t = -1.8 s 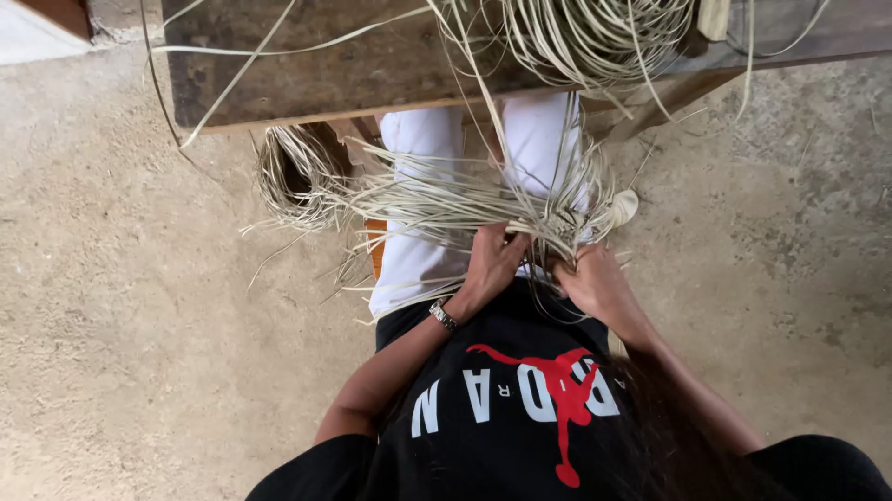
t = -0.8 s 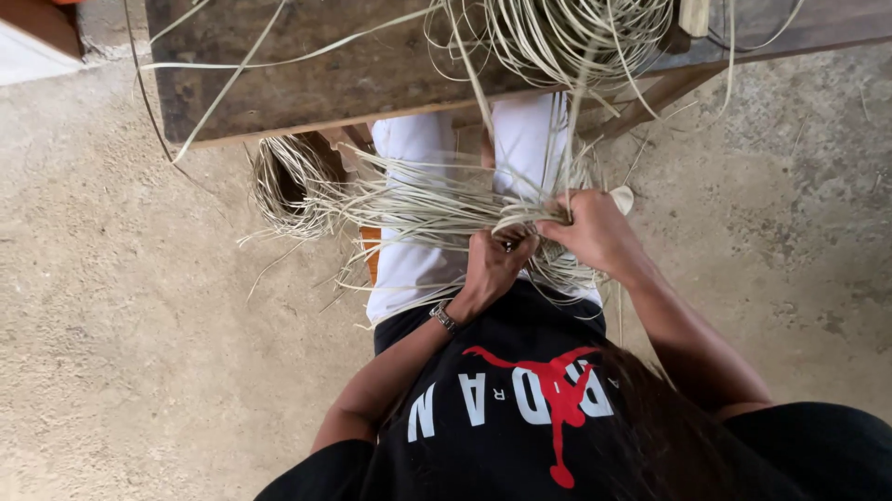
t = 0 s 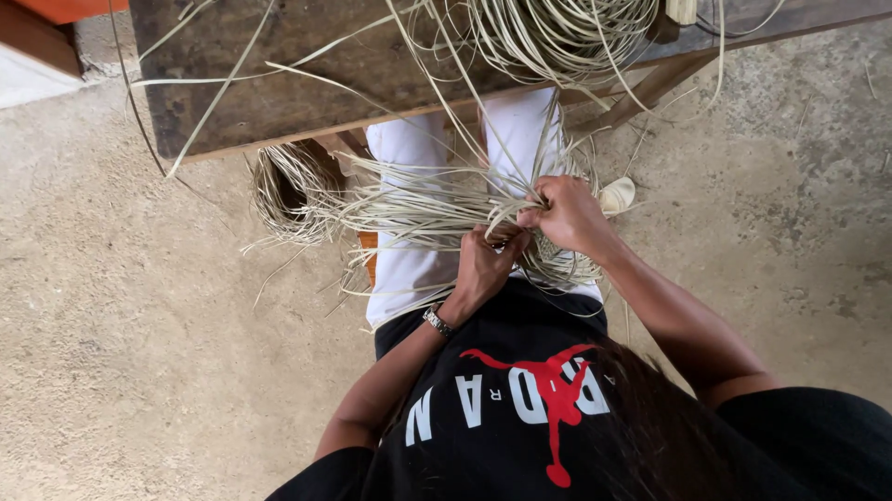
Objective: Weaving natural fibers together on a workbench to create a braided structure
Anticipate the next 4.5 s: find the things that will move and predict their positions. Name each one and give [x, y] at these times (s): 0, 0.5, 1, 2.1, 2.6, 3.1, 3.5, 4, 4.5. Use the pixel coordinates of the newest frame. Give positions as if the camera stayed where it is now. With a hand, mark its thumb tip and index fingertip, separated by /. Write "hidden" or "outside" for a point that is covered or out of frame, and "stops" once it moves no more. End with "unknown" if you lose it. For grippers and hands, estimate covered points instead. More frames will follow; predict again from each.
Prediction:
left hand: [529, 242]/[530, 239] [522, 242]/[524, 256] [528, 229]/[526, 250] [545, 231]/[521, 263] [539, 232]/[522, 253] [529, 241]/[529, 247] [529, 238]/[530, 243] [557, 231]/[534, 258] [544, 217]/[525, 241]
right hand: [513, 226]/[530, 214] [528, 273]/[555, 269] [544, 257]/[558, 282] [543, 215]/[557, 217] [534, 232]/[559, 232] [522, 226]/[548, 223] [523, 221]/[541, 221] [524, 224]/[537, 227] [541, 236]/[542, 216]

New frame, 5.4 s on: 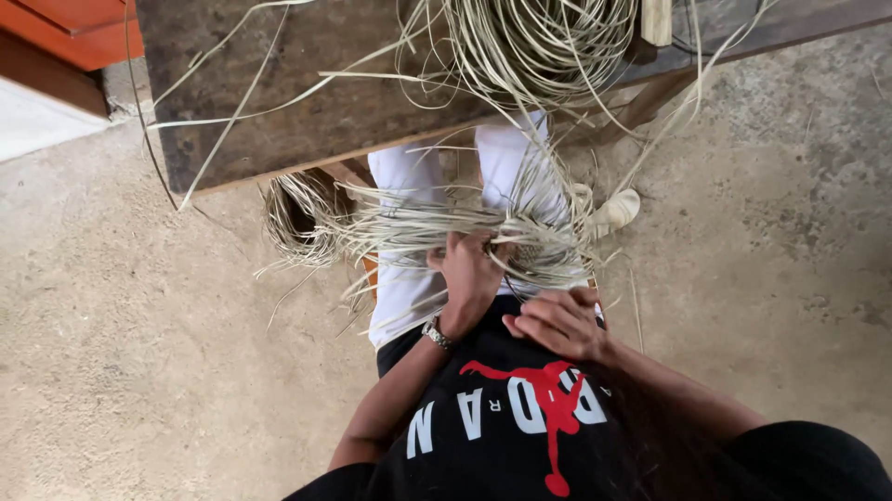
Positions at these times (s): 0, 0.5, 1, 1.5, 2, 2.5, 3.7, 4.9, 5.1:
partly woven bundle of pale fibers: [510, 237] [515, 242] [511, 254] [513, 263] [533, 245] [541, 244] [515, 235] [510, 241] [508, 235]
left hand: [509, 244]/[500, 231] [516, 247]/[519, 235] [378, 155]/[382, 155] [277, 152]/[290, 164] [471, 247]/[465, 251] [533, 238]/[525, 259] [524, 238]/[511, 235] [513, 249]/[505, 248] [506, 243]/[502, 256]
right hand: [510, 322]/[517, 323] [515, 273]/[521, 271] [557, 324]/[555, 316] [628, 353]/[630, 349] [575, 302]/[582, 296] [535, 287]/[536, 287] [538, 246]/[533, 246] [336, 410]/[332, 418] [474, 288]/[487, 280]

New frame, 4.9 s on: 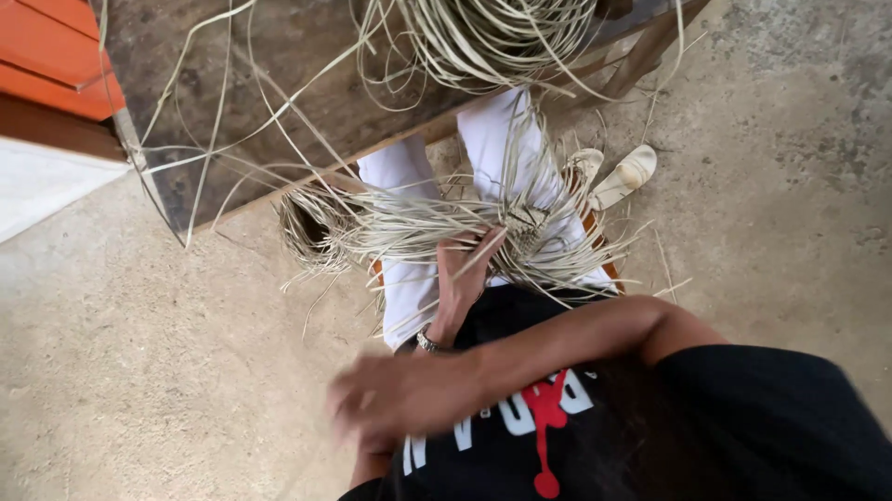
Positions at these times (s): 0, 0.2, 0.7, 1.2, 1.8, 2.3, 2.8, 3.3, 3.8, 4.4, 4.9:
partly woven bundle of pale fibers: [502, 231] [497, 226] [505, 242] [501, 240] [498, 236] [505, 235] [508, 234] [505, 237] [512, 239] stops
left hand: [506, 239]/[498, 239] [498, 233]/[498, 247] [379, 163]/[375, 173] [404, 323]/[387, 302] [508, 245]/[476, 265] [506, 225]/[502, 258] [514, 237]/[518, 233] [513, 241]/[517, 242] [527, 237]/[530, 247] [524, 240]/[523, 245] [525, 243]/[523, 247]
right hand: [333, 431]/[341, 435] [469, 286]/[479, 277] [509, 284]/[519, 288] [508, 274]/[519, 287] [498, 284]/[507, 282] [511, 218]/[516, 214] [519, 202]/[518, 207] [510, 220]/[514, 222] [517, 237]/[524, 226] [518, 228]/[527, 226] [515, 227]/[524, 226]

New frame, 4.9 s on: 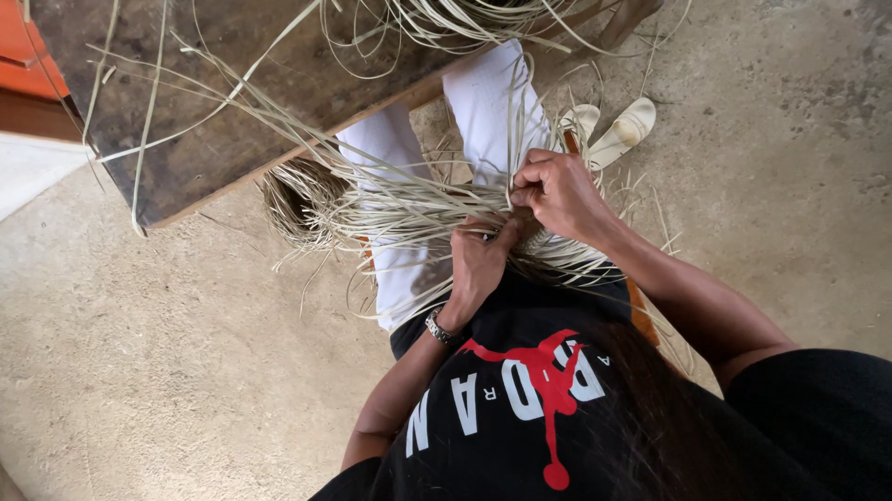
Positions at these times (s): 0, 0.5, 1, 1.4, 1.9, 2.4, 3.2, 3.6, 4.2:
left hand: [521, 220]/[519, 223] [524, 220]/[521, 234] [536, 217]/[533, 222] [524, 207]/[517, 250] [526, 221]/[527, 225] [526, 221]/[523, 229] [529, 223]/[527, 229] [533, 222]/[530, 238] [546, 217]/[537, 240]
right hand: [509, 202]/[519, 201] [517, 205]/[520, 201] [512, 211]/[516, 209] [517, 213]/[524, 211] [511, 202]/[521, 203] [516, 203]/[521, 201] [521, 200]/[525, 200] [520, 199]/[523, 198] [526, 186]/[525, 190]

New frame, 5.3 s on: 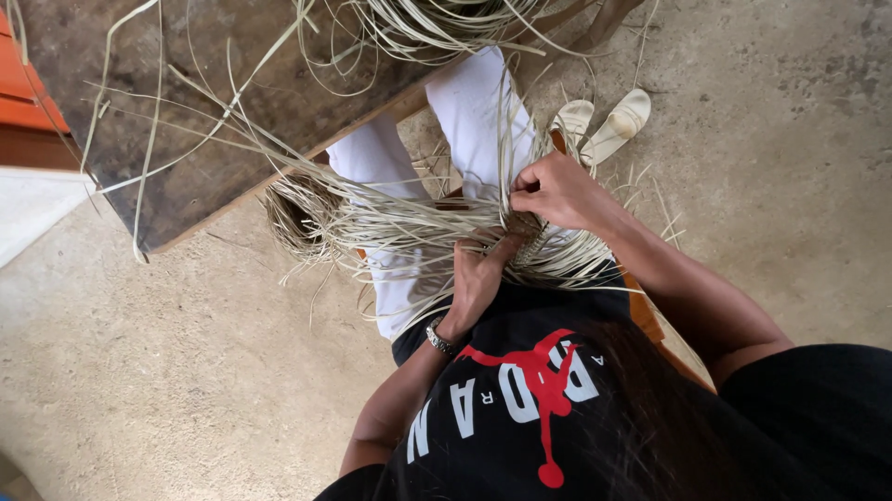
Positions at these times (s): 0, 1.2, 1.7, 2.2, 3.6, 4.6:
left hand: [527, 222]/[511, 263] [536, 230]/[501, 237] [525, 223]/[522, 242] [538, 229]/[528, 241] [529, 235]/[527, 241] [485, 239]/[467, 227]
right hand: [504, 207]/[520, 212] [524, 208]/[530, 212] [508, 207]/[520, 217] [506, 198]/[512, 207] [538, 229]/[538, 229] [507, 272]/[523, 266]

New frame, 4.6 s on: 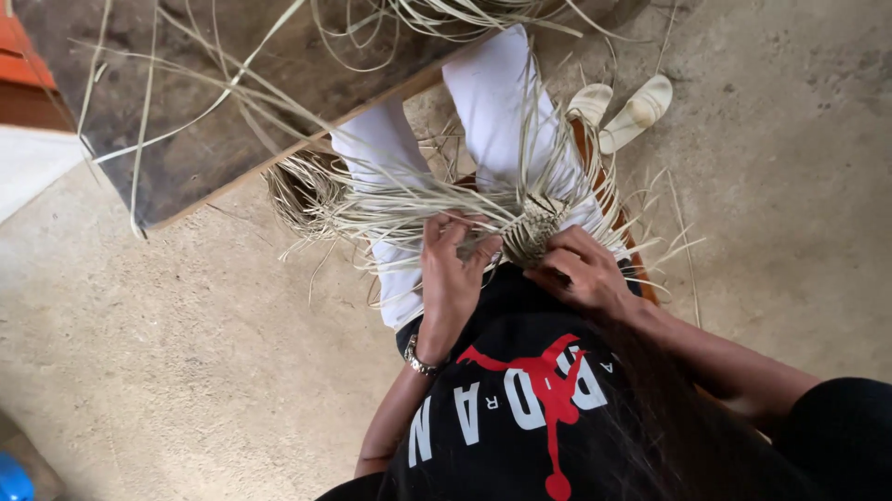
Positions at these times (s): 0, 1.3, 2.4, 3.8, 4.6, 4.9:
partly woven bundle of pale fibers: [519, 228] [499, 214] [496, 217] [497, 214] [486, 217] [470, 218]
left hand: [504, 239]/[485, 225] [487, 226]/[477, 221] [478, 233]/[461, 226] [484, 237]/[480, 233] [483, 225]/[478, 219] [478, 230]/[477, 221]
right hand: [524, 275]/[541, 270] [521, 239]/[526, 253] [528, 238]/[525, 251] [529, 236]/[528, 253] [508, 217]/[508, 215] [444, 228]/[473, 212]

